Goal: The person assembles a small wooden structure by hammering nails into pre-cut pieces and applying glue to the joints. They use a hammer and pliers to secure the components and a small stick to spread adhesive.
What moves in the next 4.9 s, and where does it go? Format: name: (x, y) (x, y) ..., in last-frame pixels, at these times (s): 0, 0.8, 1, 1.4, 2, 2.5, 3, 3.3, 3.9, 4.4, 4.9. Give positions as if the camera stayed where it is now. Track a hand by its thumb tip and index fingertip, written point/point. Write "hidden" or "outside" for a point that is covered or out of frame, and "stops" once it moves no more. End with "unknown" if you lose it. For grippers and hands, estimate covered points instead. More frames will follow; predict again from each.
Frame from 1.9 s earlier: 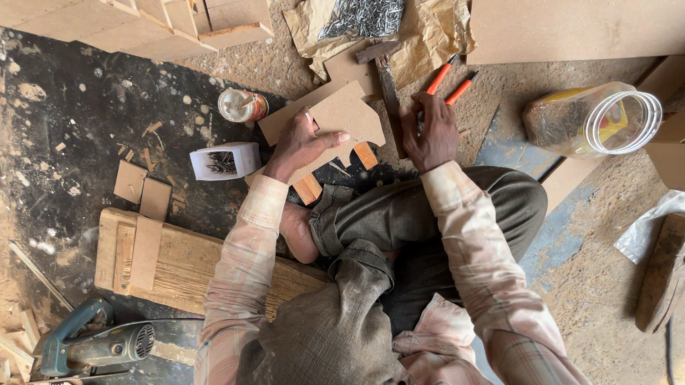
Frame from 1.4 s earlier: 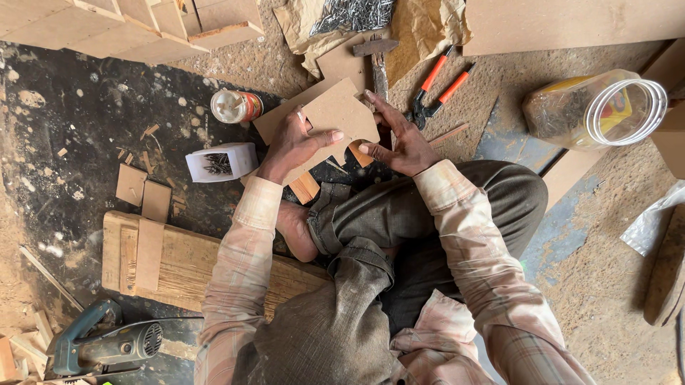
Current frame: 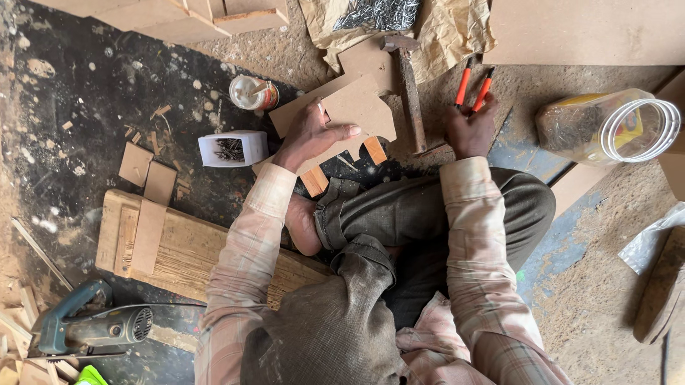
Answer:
orange-handled pliers: (471, 98) (383, 126) (363, 129) (351, 144) (357, 143) (365, 138) (422, 106) (435, 117) (410, 130) (410, 130) (410, 124)
wooden toy truck assembly: (342, 125) (327, 125) (322, 126) (322, 131) (320, 130) (321, 127) (324, 126) (326, 124) (336, 121) stops
left hand: (357, 134)/(327, 122) (350, 135)/(325, 117) (344, 135)/(314, 124) (334, 139)/(313, 127) (341, 140)/(312, 128) (342, 135)/(313, 123) (343, 135)/(318, 117) (345, 133)/(318, 115) (350, 130)/(320, 117) (354, 131)/(321, 110) (352, 128)/(323, 80)
right hand: (453, 104)/(486, 85) (394, 124)/(385, 118) (365, 133)/(360, 121) (334, 154)/(341, 134) (341, 146)/(335, 130) (356, 147)/(345, 121) (482, 78)/(436, 78) (490, 77)/(448, 87) (388, 112)/(398, 113) stops

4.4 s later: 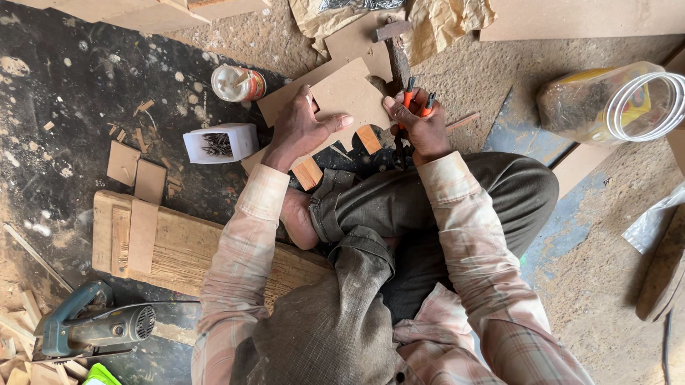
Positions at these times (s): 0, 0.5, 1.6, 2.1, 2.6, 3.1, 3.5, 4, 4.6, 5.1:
orange-handled pliers: (412, 118) (412, 111) (454, 106) (454, 98) stops
wooden toy truck assembly: (335, 113) (335, 111) (336, 108) (340, 108) (343, 109) (345, 109) (342, 104) (340, 89) (350, 89) (354, 90)
left hand: (351, 123)/(316, 101) (349, 121)/(315, 70) (352, 124)/(353, 111) (354, 123)/(355, 111) (356, 123)/(359, 110) (357, 124)/(359, 111) (335, 83)/(332, 66) outside outside outside
right hand: (387, 102)/(398, 106) (386, 99)/(397, 103) (494, 63)/(467, 73) (405, 111)/(399, 86) (395, 124)/(382, 102) (394, 121)/(386, 103) (394, 116)/(385, 97) (393, 103)/(385, 83) (403, 105)/(397, 87) (406, 107)/(398, 86)

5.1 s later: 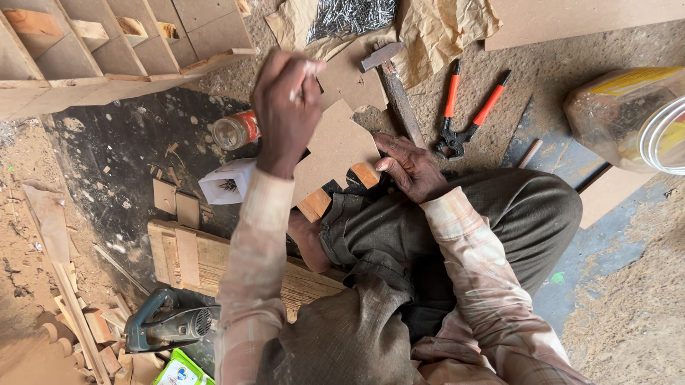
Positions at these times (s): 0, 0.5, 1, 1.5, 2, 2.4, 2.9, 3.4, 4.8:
hammer with wooden handle: (399, 97) (399, 97) (399, 97) (399, 97) (399, 97) (399, 97) (399, 97) (399, 97) (400, 185)
wooden toy truck assembly: (329, 152) (321, 166) (313, 168) (314, 166) (315, 167) (319, 168) (317, 169) (314, 171) (294, 193)
left hand: (308, 71)/(317, 67) (330, 171)/(333, 170) (336, 173)/(324, 171) (337, 173)/(326, 171) (337, 174)/(327, 172) (337, 174)/(327, 171) (341, 175)/(333, 176) (339, 182)/(343, 183) (332, 191)/(321, 188)
right hand: (382, 165)/(376, 138) (374, 174)/(369, 148) (366, 178)/(360, 151) (368, 177)/(365, 150) (367, 180)/(361, 153) (368, 181)/(363, 153) (368, 181)/(362, 153) (366, 183)/(362, 156) (396, 241)/(393, 217)

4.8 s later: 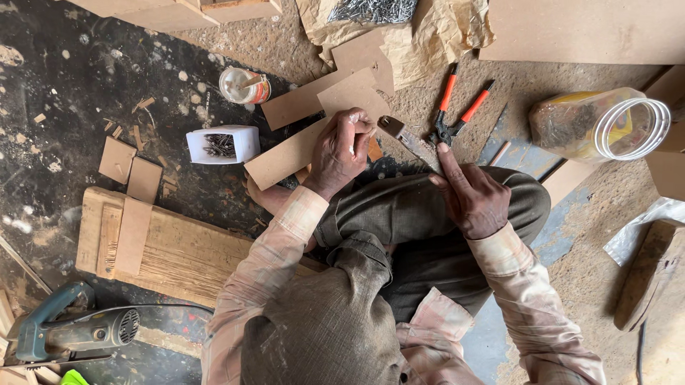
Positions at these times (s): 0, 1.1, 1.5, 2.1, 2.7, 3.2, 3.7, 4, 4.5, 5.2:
hammer with wooden handle: (415, 145) (408, 144) (413, 140) (427, 129) (402, 81) (399, 83) (397, 91) (410, 109) (399, 148) (401, 148)
left hand: (369, 129)/(364, 119) (367, 127)/(363, 117) (369, 128)/(363, 115) (364, 132)/(364, 107) (363, 128)/(342, 88) (366, 127)/(320, 79) (363, 124)/(327, 89) (361, 124)/(322, 91) stops
right hand: (431, 178)/(441, 143) (430, 177)/(437, 142) (432, 172)/(441, 138) (437, 164)/(454, 129) (387, 118)/(400, 105) (390, 122)/(399, 110) (388, 133)/(398, 106) (410, 147)/(433, 110) (424, 186)/(425, 153) (425, 187)/(424, 155)

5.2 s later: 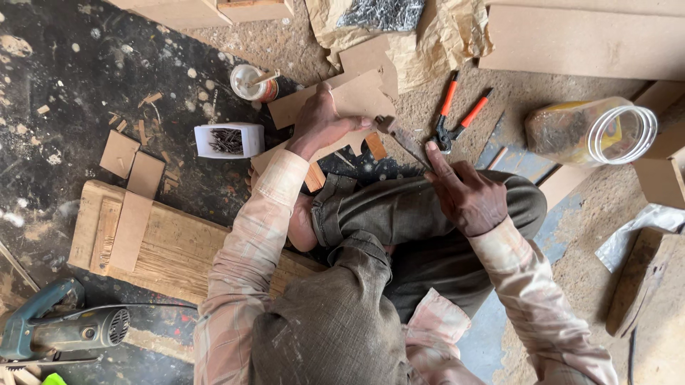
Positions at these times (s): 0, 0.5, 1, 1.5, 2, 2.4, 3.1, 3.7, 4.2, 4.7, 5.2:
hammer with wooden handle: (408, 144) (416, 143) (409, 144) (425, 145) (410, 144) (407, 146) (461, 114) (475, 131) (496, 143) (482, 135) (450, 130)
wooden toy truck assembly: (342, 122) (343, 121) (345, 119) (346, 119) (345, 119) (346, 120) (355, 118) (405, 138) (373, 135) (353, 160) (338, 164)
left hand: (371, 127)/(332, 94) (369, 124)/(332, 94) (372, 125)/(336, 88) (369, 124)/(332, 93) (374, 121)/(329, 79) (369, 124)/(332, 87) (363, 113)/(341, 93) (392, 96)/(392, 89) (339, 133)/(340, 119) (314, 170)/(321, 150) (315, 179)/(324, 180)
right hand: (430, 183)/(431, 150) (430, 177)/(437, 146) (433, 183)/(432, 152) (436, 178)/(445, 149) (436, 179)/(437, 149) (430, 181)/(433, 149) (440, 148)/(445, 138) (455, 157)/(447, 140) (466, 164)/(467, 145) (453, 159)/(454, 147) (422, 170)/(433, 143)

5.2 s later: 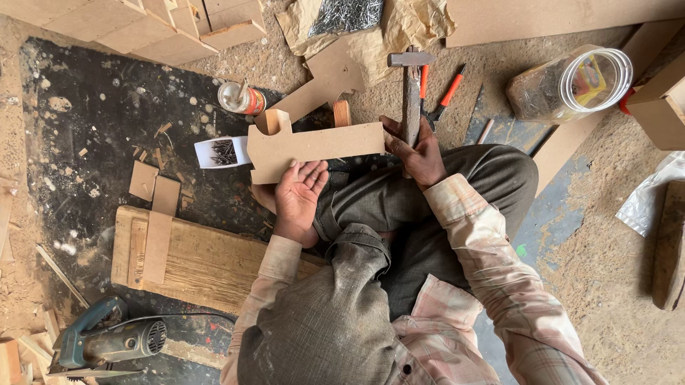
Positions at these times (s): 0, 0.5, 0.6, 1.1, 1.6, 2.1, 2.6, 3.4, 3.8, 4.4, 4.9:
hammer with wooden handle: (411, 96) (411, 98) (409, 102) (396, 106) (393, 110) (396, 109) (397, 102) (397, 91) (401, 93) (400, 96) (399, 100)
wooden toy truck assembly: (312, 147) (312, 148) (312, 147) (313, 147) (314, 149) (310, 150) (317, 145) (318, 127) (319, 131) (311, 138) (310, 141)
left hand: (294, 165)/(304, 165) (365, 170)/(362, 129) (363, 161)/(371, 122) (368, 159)/(366, 117) (369, 161)/(367, 119) (371, 163)/(365, 121) (278, 118)/(273, 106) outside (323, 16)/(328, 12) (345, 96)/(349, 83) (370, 136)/(363, 120)
right hand: (390, 139)/(399, 113) (387, 143)/(398, 113) (386, 151)/(397, 119) (377, 161)/(390, 121) (380, 163)/(389, 121) (379, 162)/(393, 123) (373, 156)/(390, 125) (372, 143)/(388, 107) (376, 145)/(393, 112) (374, 156)/(393, 116) (373, 158)/(390, 118)

